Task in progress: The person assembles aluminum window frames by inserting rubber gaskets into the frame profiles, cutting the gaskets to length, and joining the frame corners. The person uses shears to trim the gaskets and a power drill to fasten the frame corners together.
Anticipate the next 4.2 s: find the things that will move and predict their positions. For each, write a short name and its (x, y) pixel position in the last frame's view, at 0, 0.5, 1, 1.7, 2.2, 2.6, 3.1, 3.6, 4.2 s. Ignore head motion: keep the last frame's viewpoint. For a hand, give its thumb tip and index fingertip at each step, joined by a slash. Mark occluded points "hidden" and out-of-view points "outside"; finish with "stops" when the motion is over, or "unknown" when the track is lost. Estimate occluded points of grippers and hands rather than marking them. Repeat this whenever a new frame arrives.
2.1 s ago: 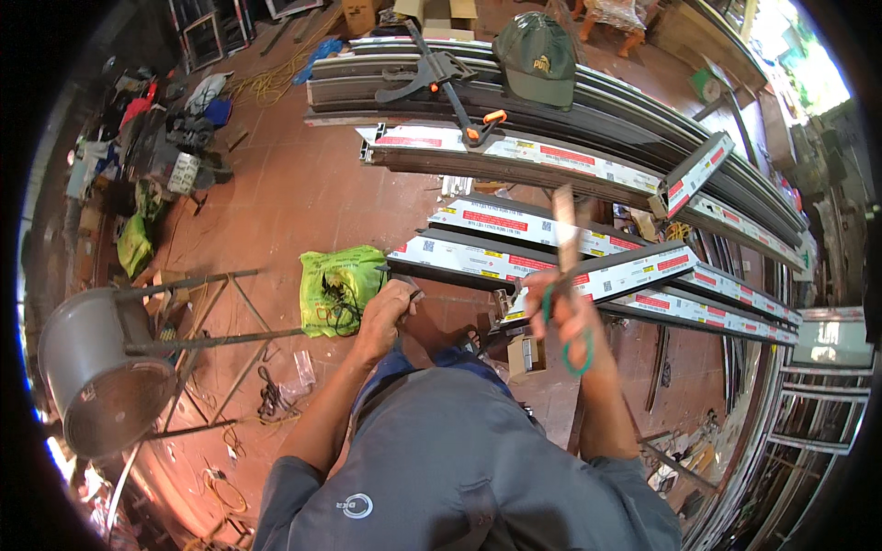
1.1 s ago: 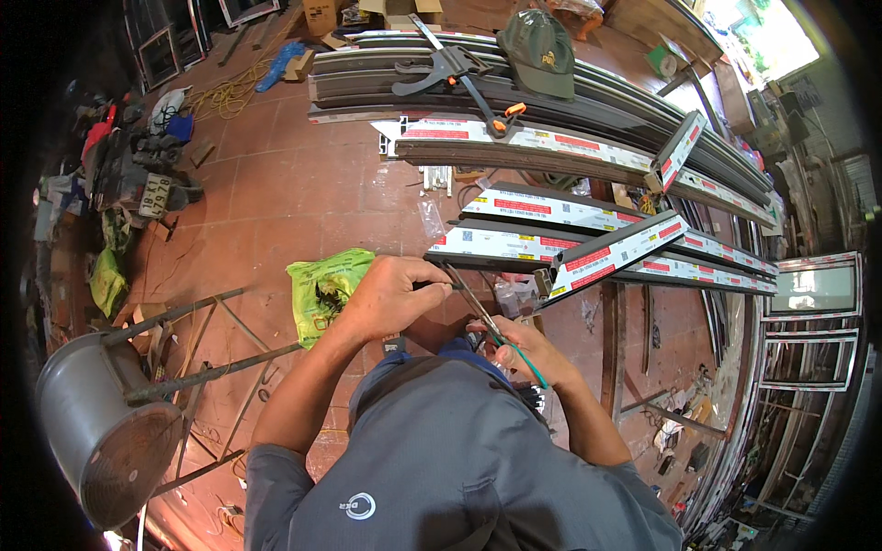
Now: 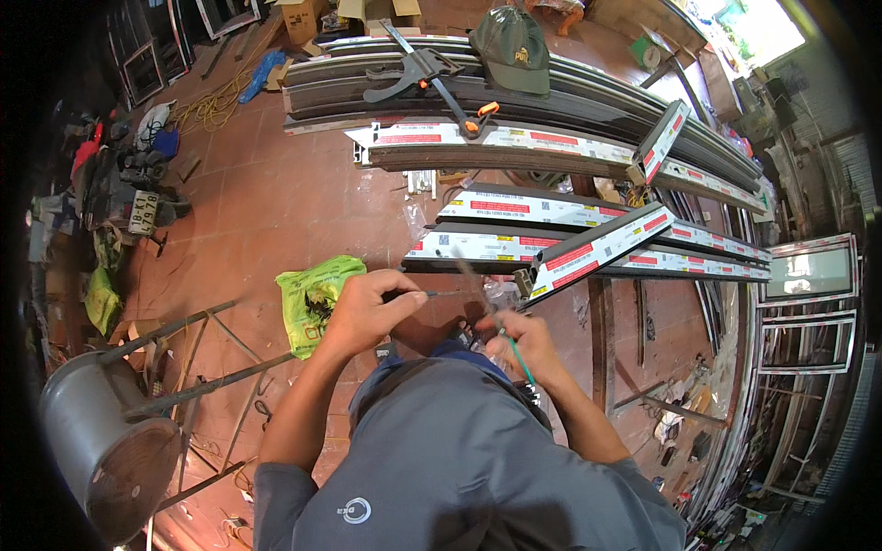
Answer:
green-handled scissors: (499, 328) (565, 139) (557, 135) stops
black rubber gasket strip: (430, 293) (388, 341) (443, 322) (496, 370) (462, 412) (258, 281) (360, 342) (395, 347) (352, 334)
left hand: (418, 296)/(415, 295) (383, 343)/(389, 343) (432, 328)/(448, 321) (349, 369)/(346, 366) (305, 343)/(304, 342) (252, 320)/(241, 317) (360, 355)/(347, 349) (383, 358)/(377, 354) (234, 374)/(213, 368)
right hand: (484, 343)/(485, 325) (562, 152)/(566, 128) (509, 247)/(496, 223) (832, 309)/(817, 330) (834, 430)/(825, 432) (505, 374)/(510, 373) (359, 331)/(360, 345) (428, 319)/(415, 325) (500, 316)/(499, 317)

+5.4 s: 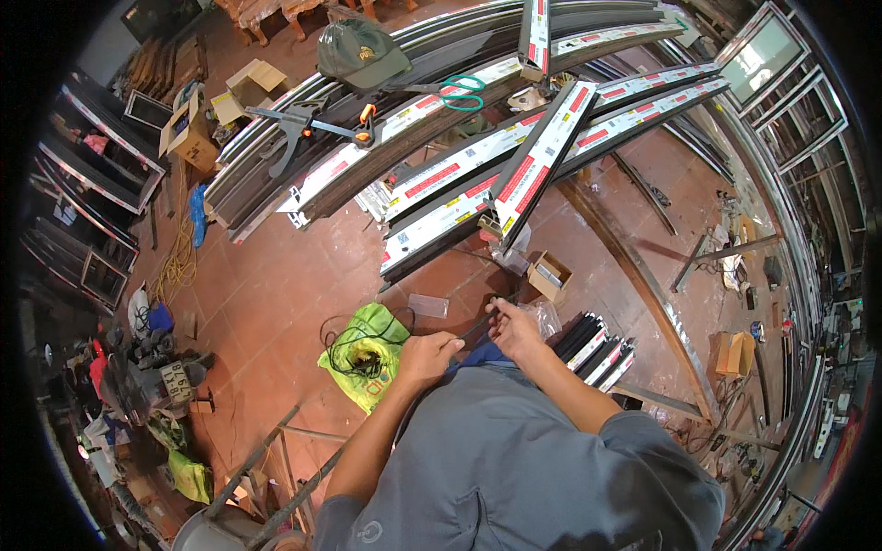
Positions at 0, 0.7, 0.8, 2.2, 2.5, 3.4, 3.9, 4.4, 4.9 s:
black rubber gasket strip: (473, 329) (490, 304) (493, 306) (499, 268) (501, 265) (500, 265) (495, 271) (500, 265) (506, 257)
left hand: (459, 343)/(455, 345) (482, 316)/(480, 326) (487, 310)/(486, 321) (494, 276)/(493, 277) (498, 271)/(492, 271) (495, 270)/(493, 271) (486, 288)/(482, 290) (493, 275)/(488, 281) (501, 260)/(493, 266)
right hand: (500, 298)/(497, 301) (499, 286)/(498, 299) (498, 289)/(498, 301) (512, 249)/(507, 259) (511, 249)/(507, 260) (514, 264)/(509, 256) (523, 255)/(514, 252) (524, 230)/(521, 243) (515, 243)/(515, 255)

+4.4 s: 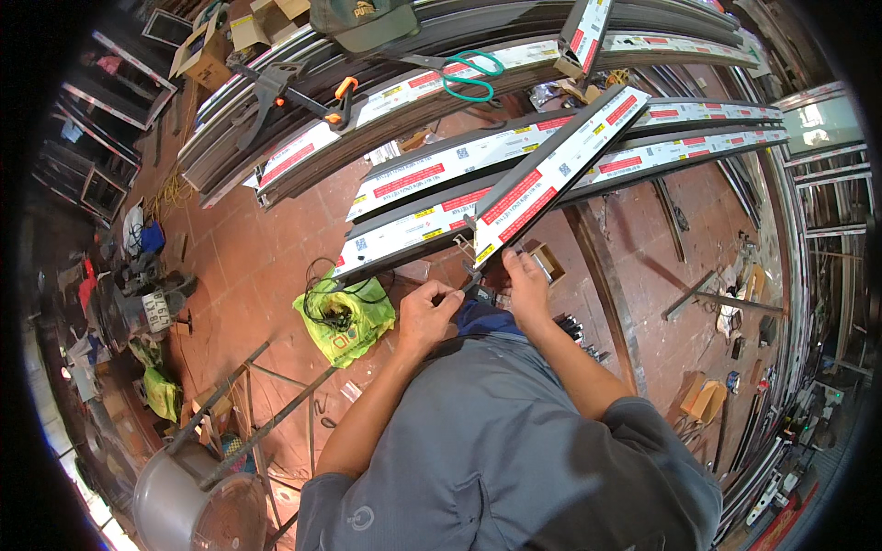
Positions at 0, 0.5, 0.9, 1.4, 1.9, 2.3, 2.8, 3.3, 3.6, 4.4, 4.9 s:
black rubber gasket strip: (470, 284) (479, 276) (465, 290) (467, 285) (479, 271) (465, 290) (493, 267) (502, 252) (487, 268) (520, 233) (517, 231)
short mitred aluminum profile: (560, 168) (560, 168) (560, 168) (560, 168) (564, 162) (556, 168) (562, 168) (559, 158) (550, 174) (537, 180) (534, 180)
left hand: (459, 294)/(454, 296) (470, 282)/(462, 284) (450, 309)/(449, 305) (473, 257)/(479, 265) (483, 245)/(488, 251) (449, 301)/(453, 309) (476, 277)/(481, 291) (485, 248)/(489, 265) (466, 272)/(470, 287) (456, 286)/(454, 306) (435, 305)/(439, 320)
right hand: (507, 252)/(500, 265) (494, 261)/(492, 273) (482, 268)/(489, 282) (487, 267)/(490, 279) (492, 259)/(499, 265) (493, 262)/(500, 271) (523, 235)/(531, 246) (537, 216)/(541, 223) (522, 236)/(528, 246) (594, 150)/(595, 159) (602, 131)/(606, 138)

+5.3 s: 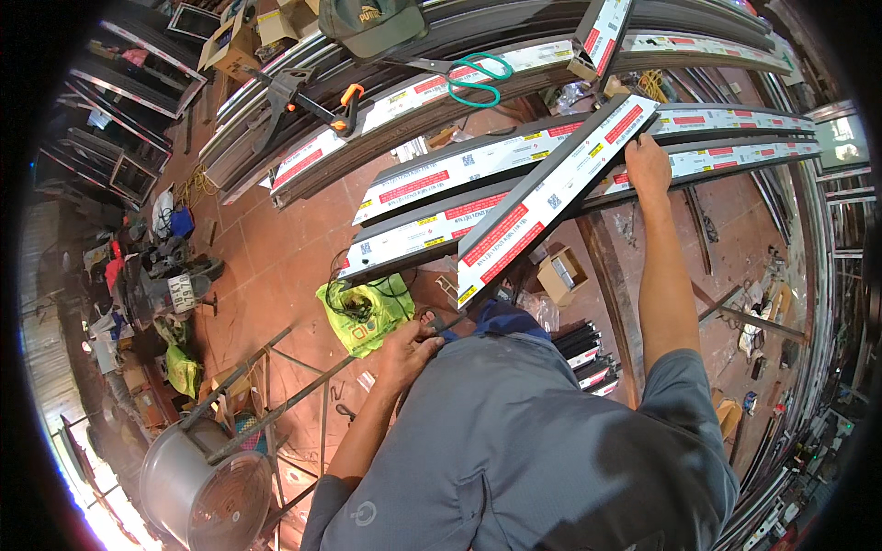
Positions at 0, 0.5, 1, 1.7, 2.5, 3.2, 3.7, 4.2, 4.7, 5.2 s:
black rubber gasket strip: (531, 252) (533, 246) (544, 224) (436, 312) (425, 312) (421, 312) (451, 296) (467, 286) (473, 287) (489, 290)
short mitred aluminum profile: (551, 197) (554, 198) (550, 188) (547, 189) (551, 185) (554, 181) (567, 170) (574, 163) (568, 169) (581, 174)
left hand: (441, 340)/(435, 337) (449, 314)/(455, 321) (444, 290)/(451, 306) (423, 325)/(425, 325) (425, 319)/(420, 326) (419, 322)/(418, 321) (452, 304)/(452, 310) (465, 293)/(466, 295) (473, 293)/(474, 295) (483, 298)/(484, 293)
right hand: (634, 140)/(639, 147) (636, 139)/(638, 149) (641, 131)/(641, 141) (605, 174)/(616, 177) unknown

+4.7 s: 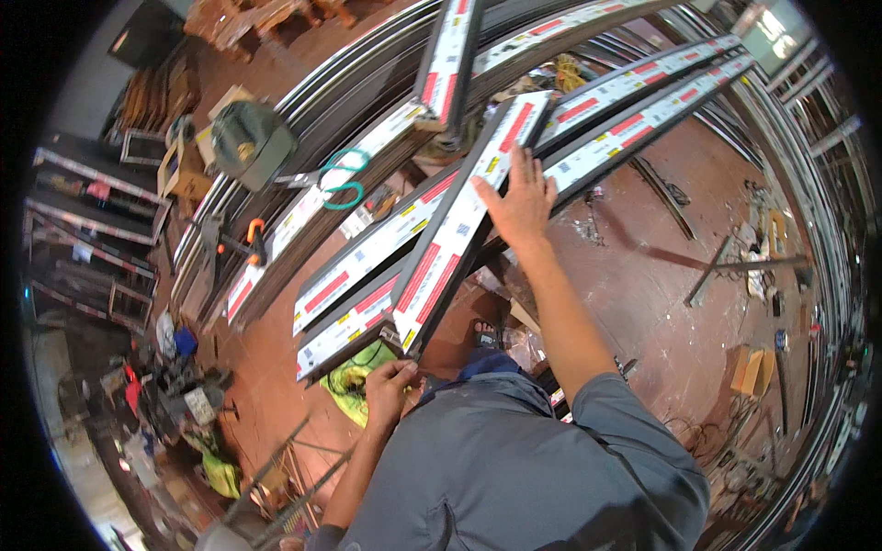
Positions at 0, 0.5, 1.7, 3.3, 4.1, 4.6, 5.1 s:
green-handled scissors: (320, 179) (320, 179) (528, 343) (465, 420) (478, 414) (432, 423) (335, 410)
black rubber gasket strip: (412, 360) (426, 358) (442, 356) (440, 371) (440, 376) (439, 390) (437, 370)
left hand: (412, 365)/(416, 365) (423, 366)/(425, 361) (439, 364)/(440, 361) (447, 374)/(445, 363) (440, 371)/(443, 360) (434, 391)/(439, 395) (339, 390)/(347, 406)
right hand: (476, 182)/(520, 145) (483, 174)/(516, 146) (484, 362)/(493, 316) (448, 428)/(469, 426) (460, 433)/(481, 417) (431, 435)/(441, 408) (451, 335)/(445, 332)

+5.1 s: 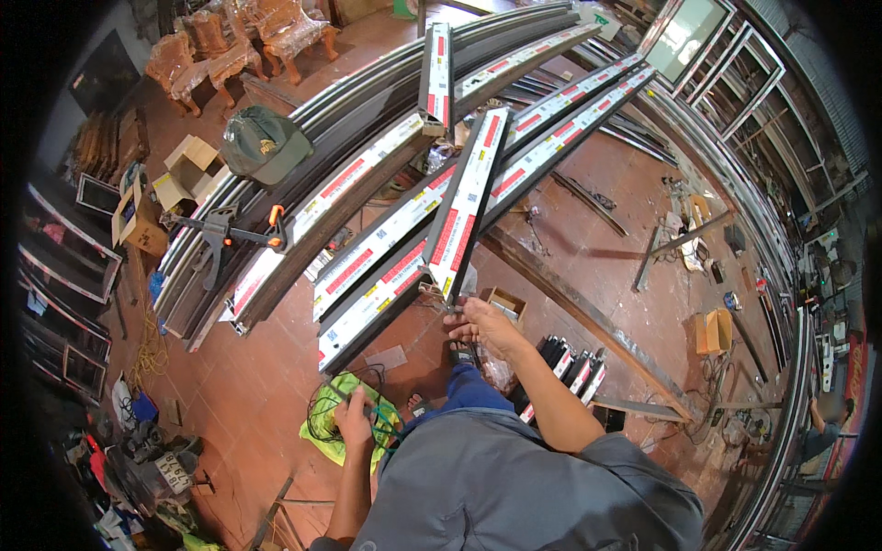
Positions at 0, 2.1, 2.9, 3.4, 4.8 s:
green-handled scissors: (358, 408) (253, 263) stops
black rubber gasket strip: (462, 331) (123, 324) (219, 306) stops
short mitred aluminum profile: (469, 200) (482, 195) (469, 195) (457, 189) (341, 131)
long mitred aluminum profile: (504, 187) (504, 187) (504, 187) (504, 187) (542, 223)
left hand: (358, 386)/(369, 403) (66, 277)/(72, 264) (283, 339)/(273, 323) (358, 390)/(354, 378) (411, 398)/(414, 390)
right hand: (466, 299)/(455, 305) (467, 271)/(469, 268) (461, 238)/(472, 252) (450, 266)/(458, 262) (450, 337)/(455, 337)

